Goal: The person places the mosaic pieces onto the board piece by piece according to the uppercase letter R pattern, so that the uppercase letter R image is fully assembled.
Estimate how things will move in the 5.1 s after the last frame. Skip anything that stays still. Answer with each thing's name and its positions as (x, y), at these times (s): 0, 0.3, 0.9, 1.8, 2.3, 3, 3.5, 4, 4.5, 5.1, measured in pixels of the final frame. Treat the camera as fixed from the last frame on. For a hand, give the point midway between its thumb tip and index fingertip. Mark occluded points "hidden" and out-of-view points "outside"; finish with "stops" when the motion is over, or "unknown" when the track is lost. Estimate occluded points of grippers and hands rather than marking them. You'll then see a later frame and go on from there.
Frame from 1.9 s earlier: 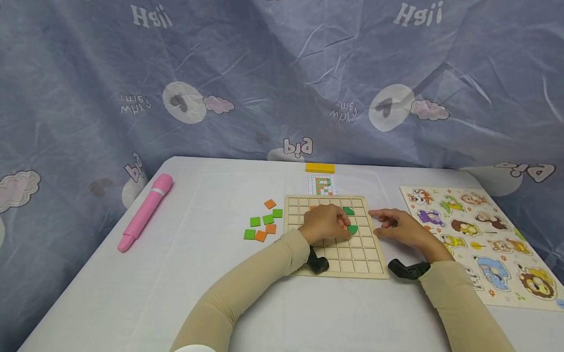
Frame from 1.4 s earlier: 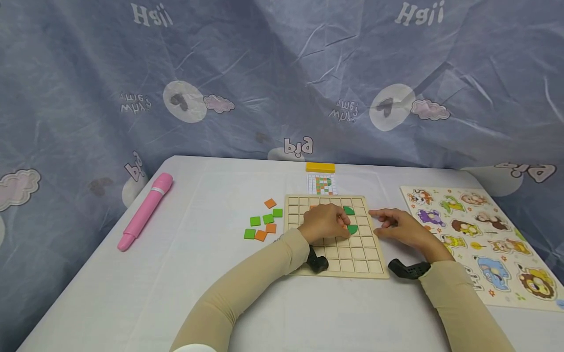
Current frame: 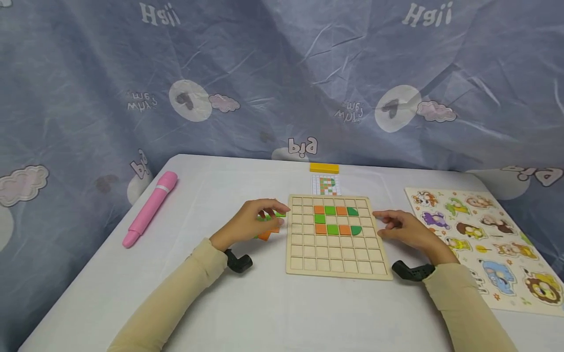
light green square tile: (253, 233) (253, 233) (253, 233) (253, 232) (261, 219) (292, 215) (319, 214) (340, 215) (352, 219) (356, 219)
left hand: (292, 217) (270, 214) (257, 218) (256, 233) (264, 221) (296, 218) (323, 217) (345, 218) (357, 221) (360, 222)

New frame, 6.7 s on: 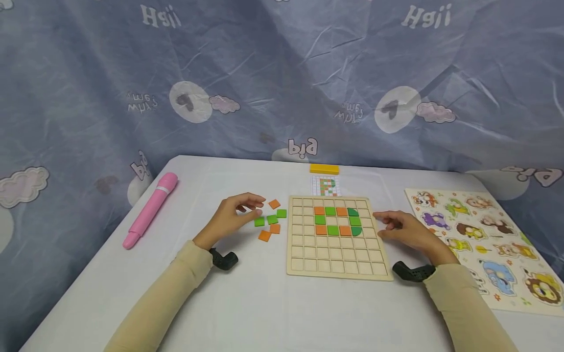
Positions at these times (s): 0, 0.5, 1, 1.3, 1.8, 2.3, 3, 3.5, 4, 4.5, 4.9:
light green square tile: (259, 222) (259, 222) (259, 222) (259, 222) (258, 218) (259, 210) (289, 223) (315, 233) (322, 238) stops
left hand: (270, 207) (268, 209) (261, 212) (262, 221) (260, 221) (263, 213) (292, 226) (318, 237) (325, 240) stops

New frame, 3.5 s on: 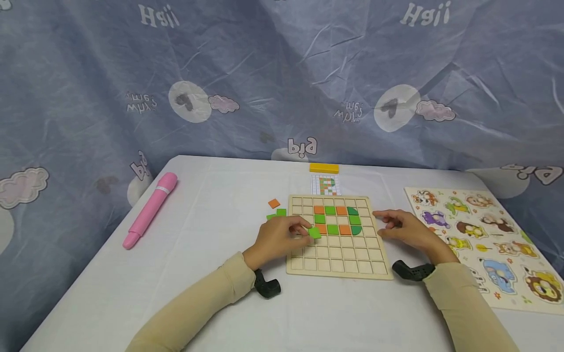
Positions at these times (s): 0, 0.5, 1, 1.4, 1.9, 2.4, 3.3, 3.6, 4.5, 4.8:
orange square tile: (264, 235) (264, 235) (264, 235) (264, 235) (264, 235) (264, 235) (264, 235) (264, 235) (271, 232) (282, 232)
left hand: (318, 236) (325, 239) (324, 241) (324, 241) (318, 236) (291, 234) (269, 232) (267, 235) (272, 234) (284, 235)

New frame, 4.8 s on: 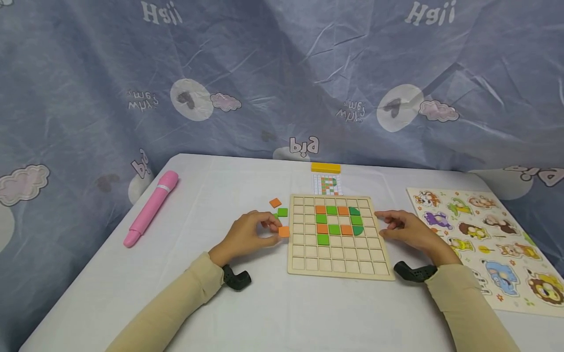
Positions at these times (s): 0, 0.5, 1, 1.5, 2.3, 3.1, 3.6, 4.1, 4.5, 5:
orange square tile: (284, 232) (311, 234) (330, 237) (336, 237) stops
left hand: (285, 235) (313, 237) (332, 239) (339, 239) (339, 242) (337, 239) (321, 234) (293, 226) (287, 226) (279, 228)

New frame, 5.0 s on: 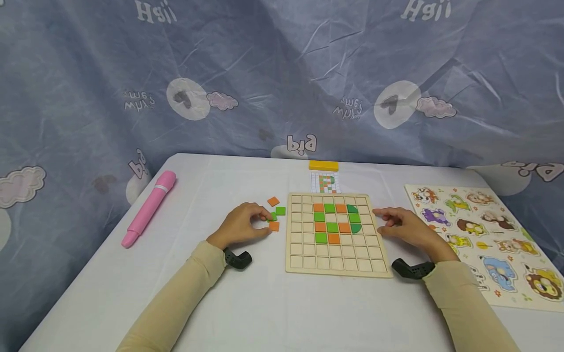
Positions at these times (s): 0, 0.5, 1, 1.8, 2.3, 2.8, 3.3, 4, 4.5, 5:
orange square tile: (274, 226) (273, 229) (277, 227) (308, 239) (321, 248) stops
left hand: (276, 227) (276, 230) (278, 230) (310, 243) (322, 251) (324, 252) (324, 252) (306, 228) (276, 206) (275, 214)

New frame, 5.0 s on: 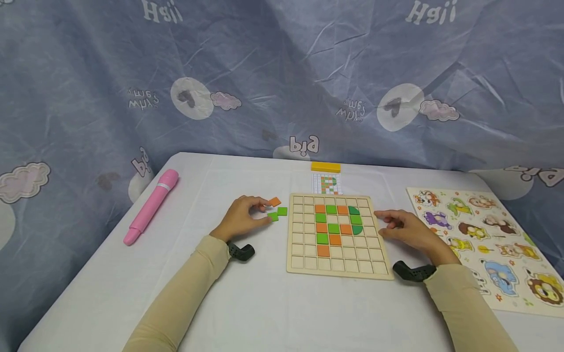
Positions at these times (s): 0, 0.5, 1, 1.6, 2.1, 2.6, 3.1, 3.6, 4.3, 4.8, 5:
light green square tile: (273, 216) (273, 217) (276, 212) (307, 234) (323, 251) (324, 262) stops
left hand: (277, 214) (276, 219) (281, 216) (310, 237) (325, 254) (326, 264) (327, 266) (328, 263) (288, 206) (277, 196) (277, 197)

